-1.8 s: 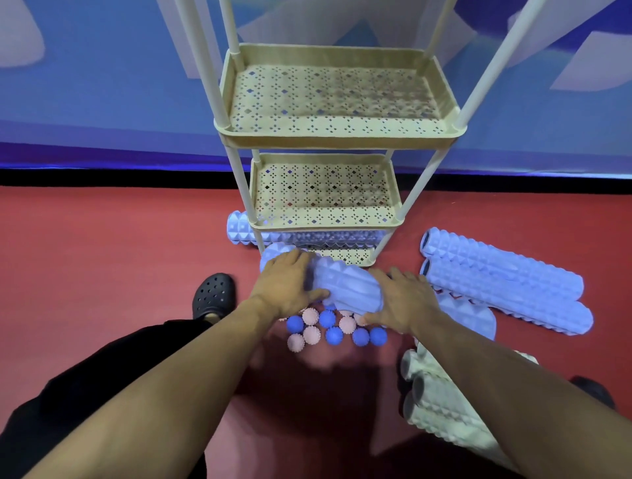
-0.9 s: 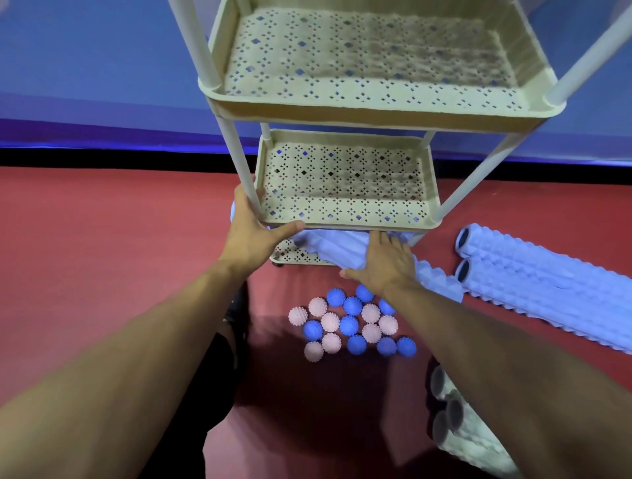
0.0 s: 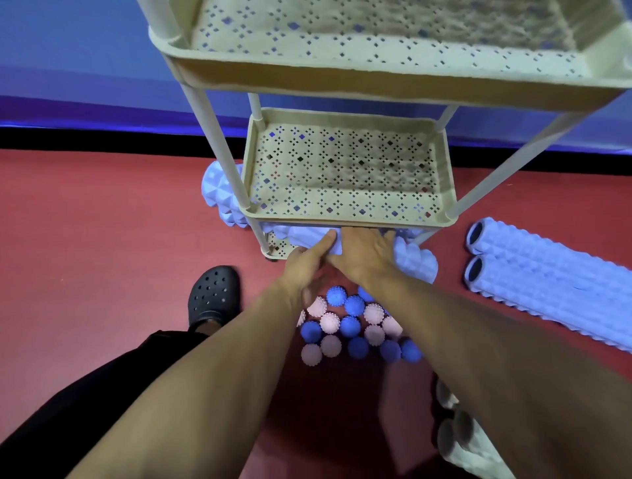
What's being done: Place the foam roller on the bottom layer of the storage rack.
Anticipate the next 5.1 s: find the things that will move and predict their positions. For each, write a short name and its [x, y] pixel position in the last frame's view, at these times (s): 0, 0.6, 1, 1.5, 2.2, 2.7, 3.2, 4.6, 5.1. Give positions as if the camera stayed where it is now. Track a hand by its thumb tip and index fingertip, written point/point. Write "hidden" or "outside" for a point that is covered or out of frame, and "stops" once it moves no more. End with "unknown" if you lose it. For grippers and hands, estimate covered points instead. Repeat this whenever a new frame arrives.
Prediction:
long blue foam roller: [320, 233] [318, 237] [317, 236] [303, 228] [292, 223] [299, 224] [297, 224] [337, 225] [325, 217]
left hand: [337, 237]/[339, 245] [340, 233]/[339, 237] [338, 239]/[339, 239] [385, 250]/[376, 249] [376, 241]/[362, 235] [317, 266]/[288, 244] [240, 240]/[178, 205] [279, 241]/[221, 186] [371, 290]/[352, 293]
right hand: [325, 245]/[342, 232] [385, 270]/[430, 257] [410, 259]/[406, 266] [394, 245]/[402, 258] [392, 253]/[417, 225] [405, 235]/[412, 235] [405, 234]/[410, 242] [416, 242]/[451, 217] [487, 303]/[515, 275]

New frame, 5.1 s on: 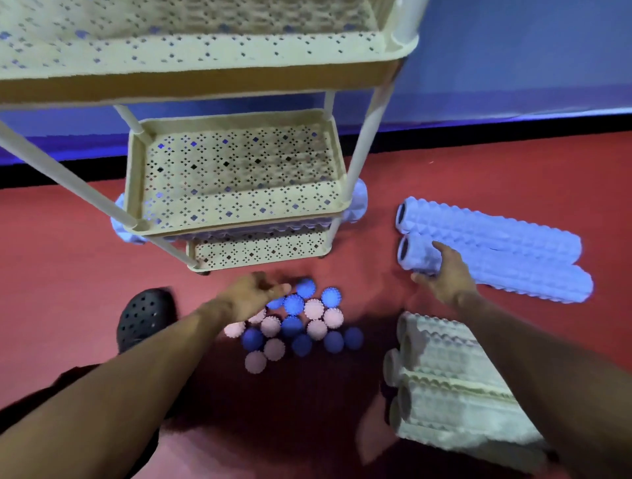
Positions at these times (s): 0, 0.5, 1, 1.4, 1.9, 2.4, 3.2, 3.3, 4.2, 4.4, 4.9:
long blue foam roller: [496, 270] [503, 276] [547, 282] outside hidden [310, 311] [179, 168] [185, 169] [187, 152] [187, 161] [176, 156]
left hand: [291, 287]/[278, 293] [348, 284]/[341, 286] [355, 284]/[345, 273] [344, 389]/[305, 290] [221, 434]/[164, 364] [202, 292]/[206, 278] [223, 146]/[256, 168] [228, 147]/[251, 176] [228, 161]/[231, 165] [241, 154]/[251, 172] [191, 218]/[177, 214]
right hand: [411, 279]/[434, 248] [418, 290]/[430, 257] [423, 268]/[469, 214] [514, 323]/outside unknown

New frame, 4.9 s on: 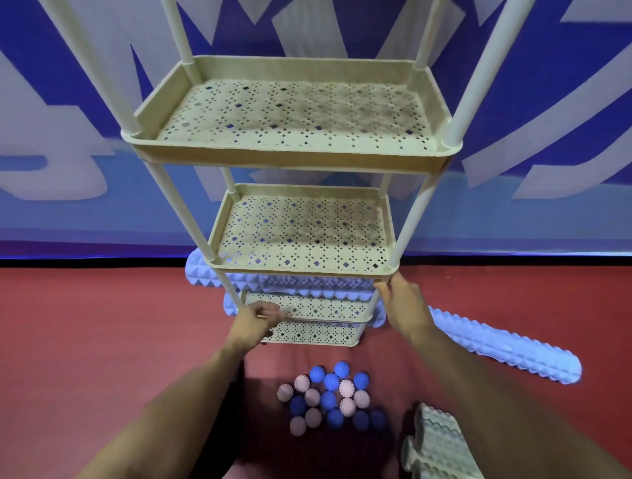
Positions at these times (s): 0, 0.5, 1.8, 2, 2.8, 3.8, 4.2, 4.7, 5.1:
long blue foam roller: [284, 282] [285, 281] [311, 277] stops
long blue foam roller: [501, 345] [501, 345] [501, 345] [501, 345] [500, 363] [500, 389] [416, 368] [346, 354] [307, 351]
left hand: [286, 317]/[277, 312] [197, 265]/[175, 259] [325, 350]/[324, 348] [393, 360]/[393, 361] [399, 368]/[394, 365] [413, 386]/[385, 348] [379, 443]/[343, 350] [334, 425]/[320, 331] [292, 403]/[289, 330]
right hand: [384, 282]/[382, 282] [383, 284]/[384, 284] [416, 338]/[423, 326] [464, 365]/[472, 349] [445, 370]/[453, 339] [458, 401]/[493, 353] [470, 372]/[534, 380] [446, 373]/[440, 365] [458, 372]/[438, 372]

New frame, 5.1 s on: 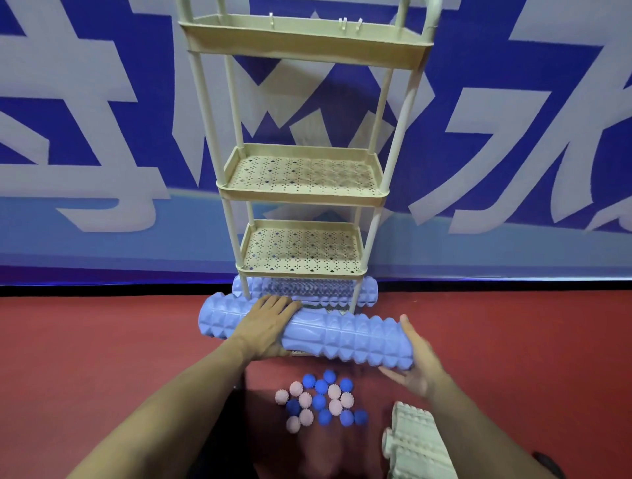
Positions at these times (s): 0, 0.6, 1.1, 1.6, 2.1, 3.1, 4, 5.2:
long blue foam roller: [306, 331] [339, 334] [327, 315] [308, 300] [290, 293] [266, 280] [279, 288] [306, 288]
left hand: [300, 351]/[296, 308] [297, 345]/[289, 309] [292, 341]/[279, 312] [309, 310]/[282, 308] [313, 290]/[314, 300] [290, 283]/[291, 283] [313, 317]/[294, 303] [265, 290]/[230, 266]
right hand: [399, 319]/[392, 330] [408, 345]/[400, 359] [392, 326]/[385, 340] [366, 301]/[362, 314] [346, 296]/[341, 302] [333, 312]/[347, 290] [341, 286]/[349, 277] [355, 286]/[374, 268]

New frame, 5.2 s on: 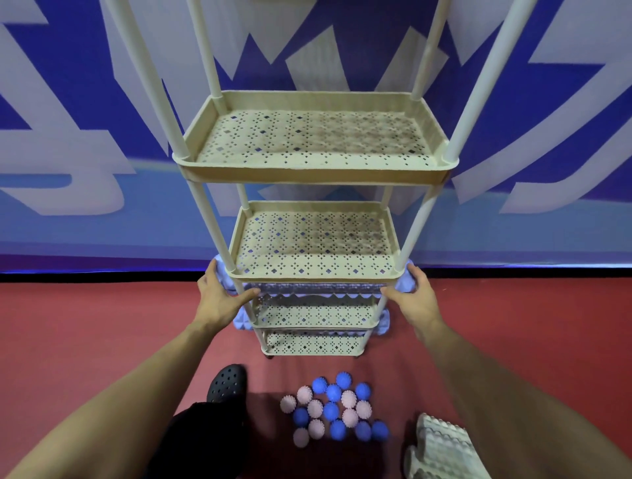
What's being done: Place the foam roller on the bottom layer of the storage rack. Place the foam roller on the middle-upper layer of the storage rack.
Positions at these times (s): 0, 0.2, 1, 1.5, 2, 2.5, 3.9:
short white foam roller: hidden hidden [485, 470] [485, 470] [485, 470] [490, 470] [470, 445]
left hand: [260, 295]/[216, 262] [258, 303]/[214, 267] [402, 470]/[378, 428] outside outside/[441, 469] [466, 474]/[451, 437] [449, 457]/[440, 414]
right hand: [380, 290]/[405, 264] [381, 299]/[405, 270] outside/[460, 436] outside outside outside outside

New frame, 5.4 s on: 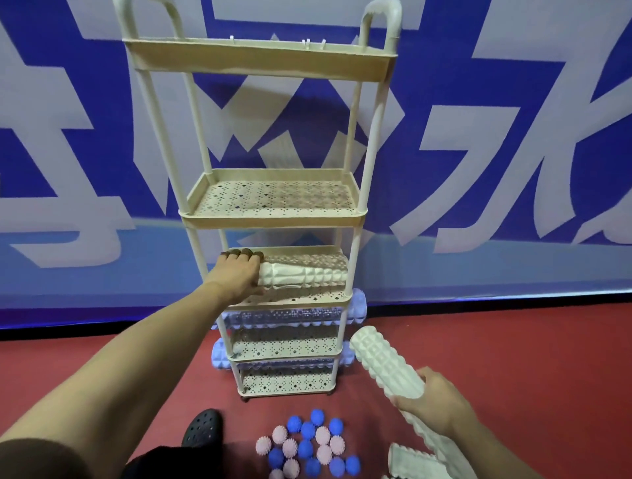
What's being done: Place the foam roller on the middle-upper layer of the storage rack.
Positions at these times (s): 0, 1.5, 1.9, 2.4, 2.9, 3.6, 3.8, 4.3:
short white foam roller: [284, 276] [283, 254] stops
short white foam roller: [415, 400] [391, 380] [375, 345] [333, 325] [301, 300] [276, 271] [284, 275] [287, 282]
left hand: [267, 291]/[258, 258] [272, 276]/[261, 265] [310, 319]/[309, 287] [307, 345]/[310, 291] [290, 319]/[290, 276] [266, 277]/[259, 253] [278, 285]/[267, 261] [290, 289]/[281, 266]
right hand: [390, 401]/[410, 383] [368, 383]/[384, 366] [354, 362]/[366, 338] [333, 356]/[332, 297] [321, 327]/[331, 281] [342, 309]/[352, 291] [345, 317]/[352, 303] [356, 331]/[362, 315]

